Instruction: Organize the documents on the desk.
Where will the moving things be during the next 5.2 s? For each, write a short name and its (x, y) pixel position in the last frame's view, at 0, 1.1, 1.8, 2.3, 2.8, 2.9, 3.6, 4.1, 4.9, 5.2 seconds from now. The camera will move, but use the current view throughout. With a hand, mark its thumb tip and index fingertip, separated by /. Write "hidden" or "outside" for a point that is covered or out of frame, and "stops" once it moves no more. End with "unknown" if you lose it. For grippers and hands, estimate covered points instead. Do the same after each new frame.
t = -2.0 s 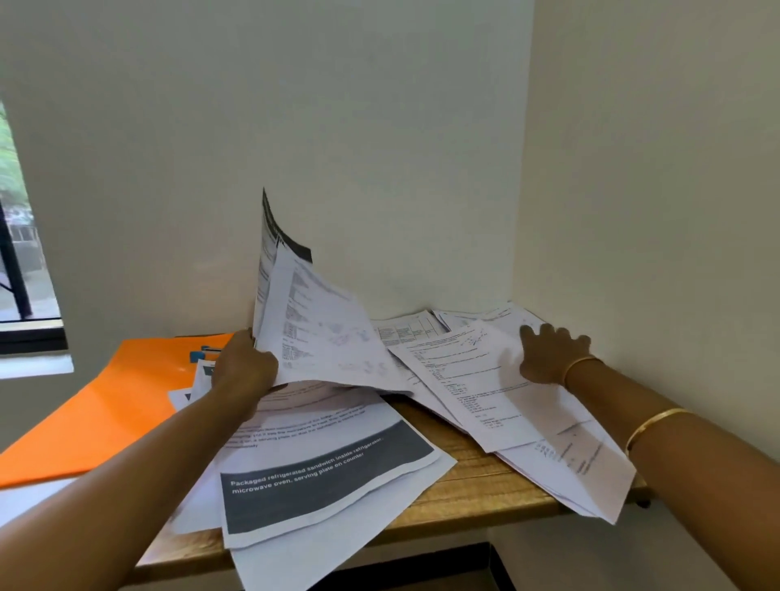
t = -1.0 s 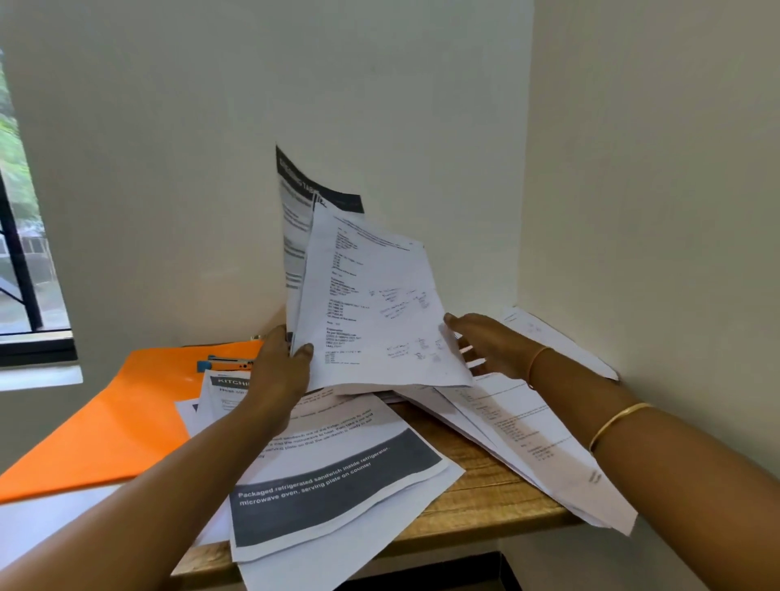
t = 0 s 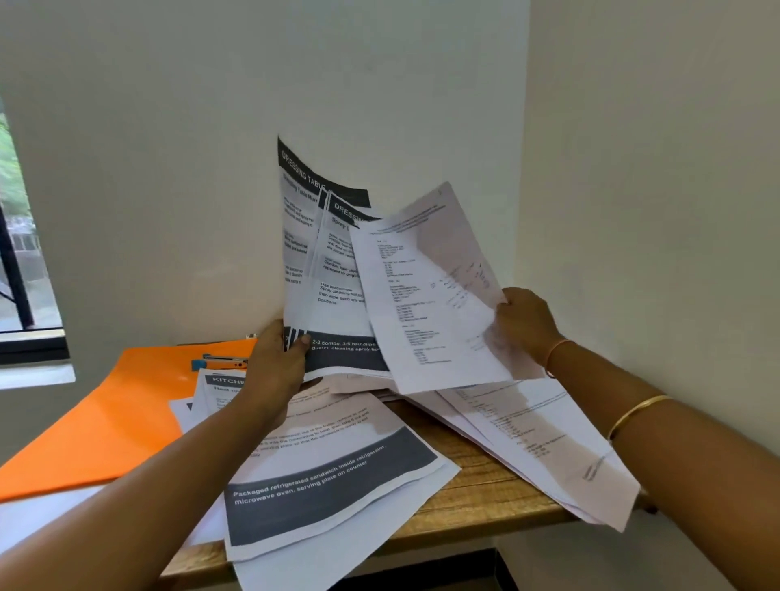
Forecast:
question paper with handwritten notes: (433, 299) (524, 417) hidden hidden hidden hidden hidden hidden hidden hidden
dressing table spray cleaning sheet: (341, 286) (326, 290) (328, 323) (325, 450) (287, 481) (287, 481) (287, 481) (287, 481) hidden hidden
dressing table makeup sheet: hidden hidden (202, 303) (126, 309) (169, 297) (190, 303) (243, 325) (340, 441) (308, 449) (293, 482)
dressing table nail polish sheet: hidden hidden hidden hidden hidden hidden (108, 340) (171, 411) (88, 318) (151, 306)
dressing table mirror cleaning sheet: (302, 244) (247, 240) (175, 241) (5, 260) (72, 233) (100, 232) (139, 264) (67, 263) outside (37, 258)
left hand: (303, 329)/(302, 318) (261, 334)/(258, 326) (178, 336)/(187, 334) (70, 355)/(71, 342) (125, 337)/(132, 329) (151, 335)/(156, 328) (173, 348)/(190, 357) (104, 409)/(93, 395) (46, 379)/outside (93, 356)/(78, 334)
right hand: (506, 309)/(497, 316) (452, 302)/(454, 320) (421, 329)/(423, 342) (397, 383)/(404, 394) (356, 302)/(350, 334) (340, 302)/(334, 329) (358, 320)/(350, 330) (417, 392)/(412, 389) (370, 418)/(381, 383) (339, 319)/(338, 343)

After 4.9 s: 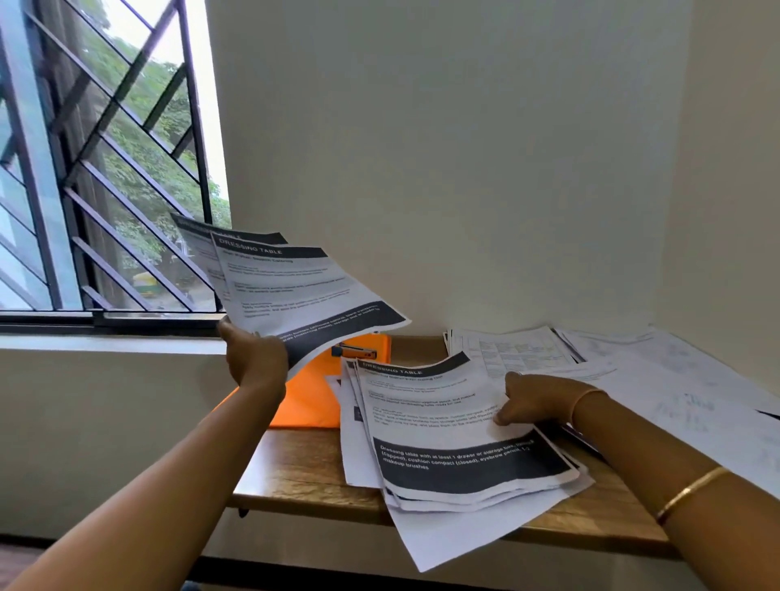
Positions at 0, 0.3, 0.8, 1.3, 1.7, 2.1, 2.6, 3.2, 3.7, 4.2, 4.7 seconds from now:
stack of dark-banded instruction sheets: (453, 433) (453, 433) (453, 433) (453, 433) (453, 433) (453, 433) (442, 438) (419, 341) (463, 318) (474, 320) (471, 313)
dressing table nail polish sheet: (299, 299) (343, 292) (426, 321) (477, 427) (475, 445) (475, 445) hidden hidden hidden hidden hidden
dressing table mirror cleaning sheet: (205, 256) (257, 256) (342, 269) (308, 289) (362, 296) (449, 378) (432, 428) hidden hidden hidden hidden
left hand: (256, 343)/(230, 315) (284, 331)/(274, 313) (333, 332)/(342, 327) (259, 332)/(266, 332) (305, 334)/(313, 337) (380, 369)/(376, 366) (383, 398)/(338, 385) (345, 340)/(331, 300) (401, 314)/(366, 285) (422, 349)/(406, 331) (431, 350)/(421, 342)
right hand: (493, 416)/(503, 386) (470, 319)/(466, 341) (487, 344)/(486, 346) (523, 380)/(524, 374) (482, 320)/(484, 337) (505, 366)/(500, 359) (480, 427)/(475, 401) (456, 348)/(454, 345) (507, 308)/(506, 294) (524, 325)/(520, 306) (527, 338)/(521, 316)

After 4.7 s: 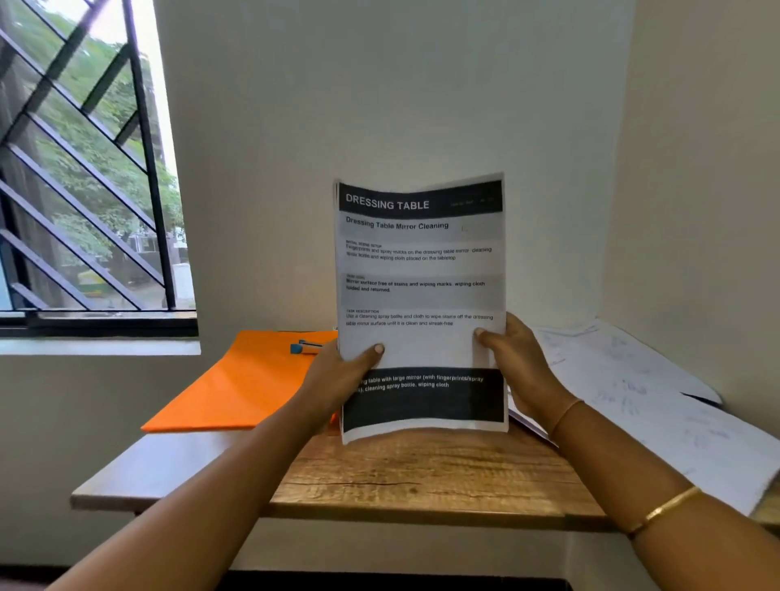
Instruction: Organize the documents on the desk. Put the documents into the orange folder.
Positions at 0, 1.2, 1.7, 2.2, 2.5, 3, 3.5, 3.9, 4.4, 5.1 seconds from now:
stack of dark-banded instruction sheets: (422, 307) (320, 407) (297, 407) stops
stack of annotated question papers: (652, 426) (652, 426) (610, 428) (612, 432) (608, 423) (612, 418) (599, 459) (606, 454) (623, 369) (686, 252)
left hand: (385, 344)/(376, 337) (283, 392)/(272, 368) (545, 421)/(532, 412) (557, 419)/(544, 398) (585, 426)/(563, 398) (561, 421)/(551, 400) (505, 434)/(514, 414) (518, 426)/(528, 411) (518, 362)/(524, 359) (551, 296)/(563, 277)
right hand: (478, 331)/(473, 310) (433, 346)/(442, 368) (605, 389)/(628, 369) (589, 401)/(626, 385) (587, 398)/(616, 391) (648, 384)/(669, 387) (665, 379)/(671, 408) (630, 395)/(650, 413) (695, 382)/(675, 394) (732, 259)/(693, 255)

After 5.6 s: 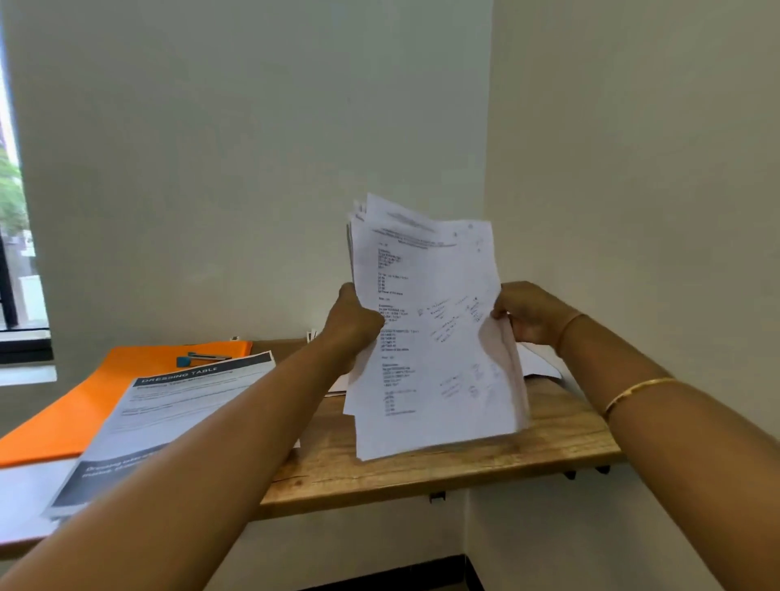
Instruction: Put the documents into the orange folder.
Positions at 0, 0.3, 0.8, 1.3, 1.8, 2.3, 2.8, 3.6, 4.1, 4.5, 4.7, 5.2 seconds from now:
stack of annotated question papers: (433, 331) (419, 285) (418, 313) (423, 314) (417, 290) (365, 308) (217, 390) (186, 428) (169, 413) stops
stack of sheets with printed table: (361, 348) (361, 348) (361, 348) (361, 348) (361, 348) (361, 348) (361, 348) (361, 348) (361, 348) (355, 344) (365, 345) (376, 303)
left hand: (389, 317)/(375, 295) (373, 286)/(352, 258) (373, 304)/(346, 285) (377, 333)/(369, 324) (366, 342)/(360, 327) (305, 319)/(284, 309) (113, 396)/(119, 389) (83, 459)/(38, 445) (295, 360)/(294, 348) (329, 355)/(331, 354) unknown
right hand: (498, 316)/(484, 308) (479, 278)/(473, 260) (471, 290)/(481, 280) (477, 326)/(473, 315) (481, 328)/(474, 323) (442, 324)/(430, 318) (294, 351)/(281, 353) (268, 350)/(273, 351) (386, 360)/(396, 351) (389, 369)/(398, 355) (398, 353)/(400, 350) (419, 334)/(413, 326)

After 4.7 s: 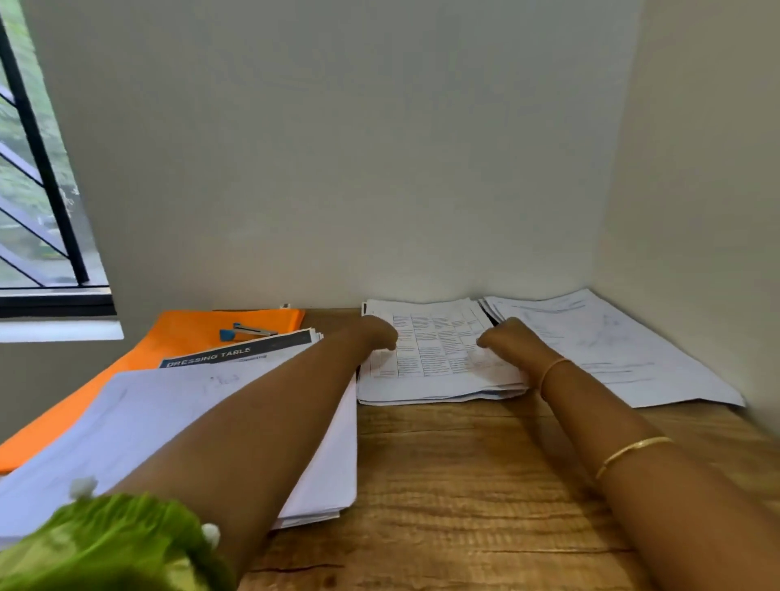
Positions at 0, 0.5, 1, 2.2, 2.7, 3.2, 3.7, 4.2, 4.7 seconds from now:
stack of sheets with printed table: (436, 350) (459, 287) (465, 246) (438, 342) stops
stapled question papers with diagonal handwriting: (609, 350) (609, 350) (609, 350) (609, 350) (596, 348) (596, 321) (606, 229) (655, 259) (665, 265)
right hand: (480, 345)/(483, 340) (513, 321)/(503, 309) (524, 283)/(525, 271) (586, 328)/(577, 335) (624, 371)/(658, 357) (615, 353)/(645, 351) (681, 260)/(672, 249) (722, 293)/(720, 274) (711, 322)/(708, 301)

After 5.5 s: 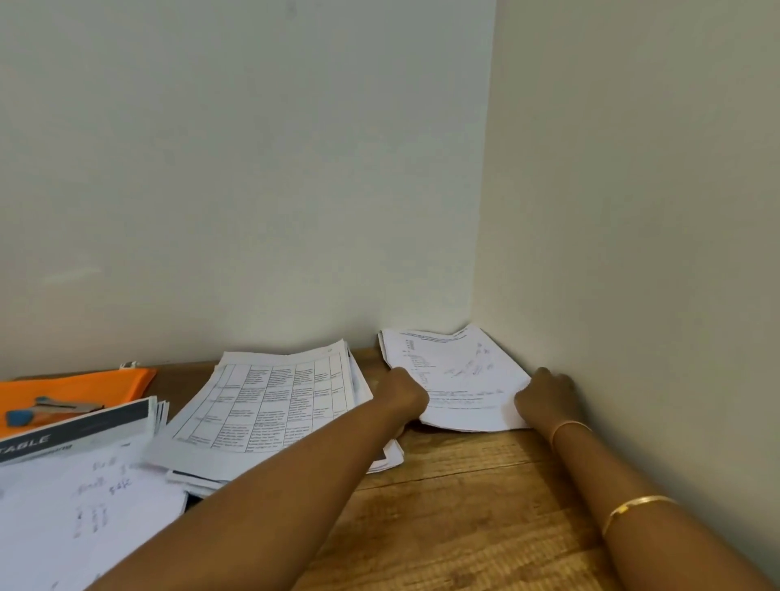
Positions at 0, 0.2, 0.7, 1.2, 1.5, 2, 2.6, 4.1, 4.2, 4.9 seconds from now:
stack of annotated question papers: (67, 512) (67, 512) (67, 512) (67, 512) (67, 512) (67, 512) (67, 512) outside outside outside
stack of sheets with printed table: (268, 408) (268, 408) (272, 415) (299, 400) (307, 274) (336, 294) (493, 424) (465, 433) stops
stapled question papers with diagonal handwriting: (461, 378) (461, 382) (419, 349) stops
left hand: (414, 391)/(414, 388) (401, 374)/(408, 383) (222, 401)/(213, 401) (256, 363)/(251, 365) (262, 293)/(247, 267) (290, 321)/(282, 307) (436, 417)/(426, 397) outside outside outside
right hand: (531, 392)/(539, 384) (525, 386)/(536, 374) (326, 402)/(338, 389) (376, 382)/(377, 356) (399, 316)/(390, 292) (431, 331)/(426, 324) (556, 392)/(561, 375) (167, 437)/(171, 431) (161, 433)/(156, 428) (266, 349)/(246, 330)

